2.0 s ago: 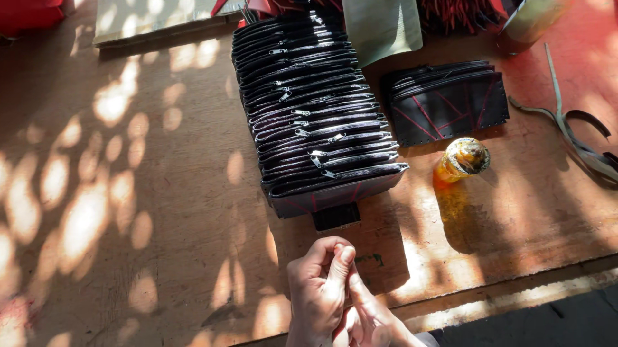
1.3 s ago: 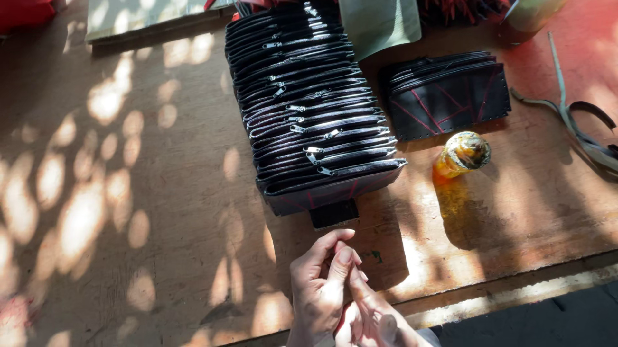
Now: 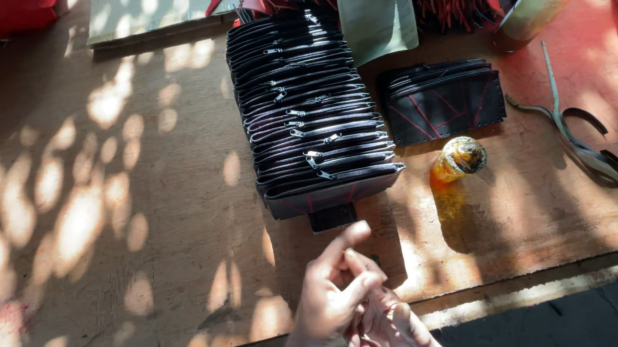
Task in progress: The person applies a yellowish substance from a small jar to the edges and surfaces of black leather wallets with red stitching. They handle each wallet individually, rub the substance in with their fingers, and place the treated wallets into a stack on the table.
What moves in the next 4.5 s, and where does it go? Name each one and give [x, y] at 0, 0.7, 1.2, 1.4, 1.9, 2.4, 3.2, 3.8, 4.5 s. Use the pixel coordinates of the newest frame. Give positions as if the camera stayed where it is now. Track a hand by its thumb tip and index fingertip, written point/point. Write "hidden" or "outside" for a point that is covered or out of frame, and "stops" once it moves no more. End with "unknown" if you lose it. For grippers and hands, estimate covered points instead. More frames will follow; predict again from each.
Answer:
left hand: [359, 267]/[369, 266] [360, 262]/[367, 274] [358, 290]/[356, 286] [356, 288]/[362, 276] [344, 258]/[340, 265] [374, 310]/[377, 305] [358, 254]/[363, 238] [401, 288]/[380, 244] [401, 251]/[388, 214]
right hand: [412, 312]/[348, 268] [364, 335]/[347, 291] [373, 338]/[351, 297] [391, 334]/[353, 289] [396, 323]/[355, 259] [499, 265]/[386, 223] [446, 277]/[377, 219] [473, 266]/[385, 215] [448, 264]/[378, 222]

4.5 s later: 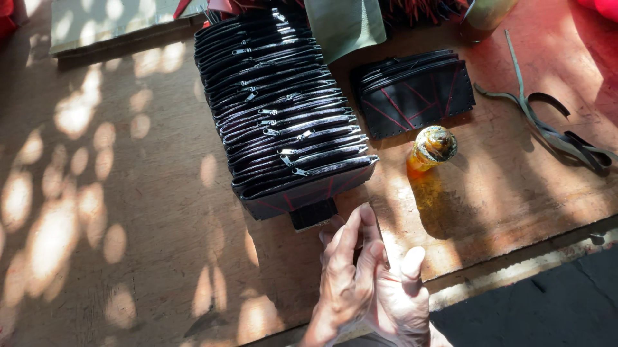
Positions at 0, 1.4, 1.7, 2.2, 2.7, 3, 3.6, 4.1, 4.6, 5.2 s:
bunch of thin leather strips: [547, 136] [547, 136] [547, 136] [547, 136] [547, 136] [547, 136] [547, 136] [547, 136] [538, 151] [440, 192]
left hand: [382, 241]/[367, 206] [382, 241]/[376, 214] [379, 243]/[376, 217] [372, 237]/[371, 211] [373, 253]/[373, 236] [371, 243]/[379, 222] [438, 273]/[407, 224] [434, 234]/[410, 196] [413, 219]/[412, 197] [428, 224]/[428, 194]
right hand: [426, 249]/[359, 214] [435, 258]/[366, 220] [436, 244]/[358, 214] [443, 242]/[361, 214] [392, 290]/[368, 220] [446, 258]/[410, 223] [432, 243]/[416, 194] [434, 241]/[439, 217] [534, 165]/[571, 139] [430, 234]/[433, 215]

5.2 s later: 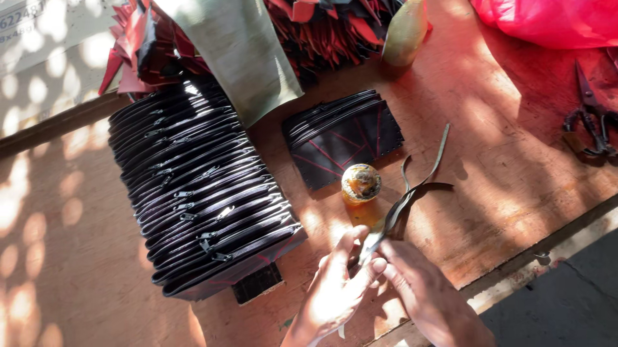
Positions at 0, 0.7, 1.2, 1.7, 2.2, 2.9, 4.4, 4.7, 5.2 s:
bunch of thin leather strips: [388, 225] [363, 223] stops
black zip wallet with red stitching: hidden hidden hidden hidden hidden outside [171, 328] [224, 323] [224, 330]
left hand: [378, 264]/[375, 230] [347, 304]/[353, 285] [225, 171]/[215, 154] [241, 112]/[192, 86] [238, 115]/[187, 89] [238, 140]/[170, 85] [152, 344]/[154, 293] outside/[213, 292] [213, 342]/[231, 291]
right hand: [385, 270]/[386, 249] [352, 305]/[345, 294] [213, 168]/[200, 131] [147, 91]/[149, 90] [167, 100]/[158, 94] outside outside outside [246, 331]/[247, 330]

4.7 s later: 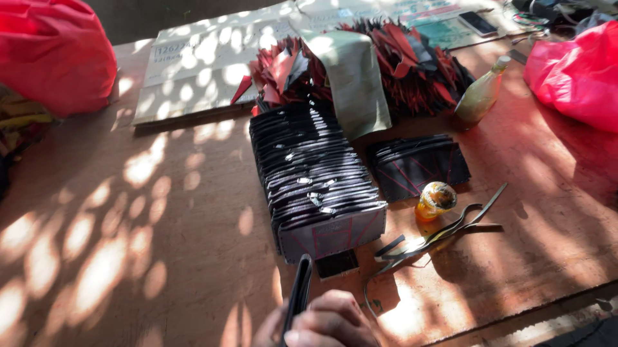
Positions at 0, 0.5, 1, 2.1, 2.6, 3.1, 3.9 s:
black zip wallet with red stitching: [297, 299] [292, 309] [331, 327] outside [303, 341] [298, 338] [280, 319]
left hand: [268, 323]/[279, 279] [283, 315]/[299, 279] [252, 316]/[271, 282] [297, 336]/[304, 325] [293, 322]/[304, 315] [287, 328]/[293, 326] [271, 319]/[277, 298]
right hand: [299, 342]/[295, 331] [313, 313]/[311, 315] [327, 304]/[310, 315] [319, 340]/[312, 327] [313, 313]/[316, 314] [305, 317]/[304, 321] [286, 310]/[268, 293]

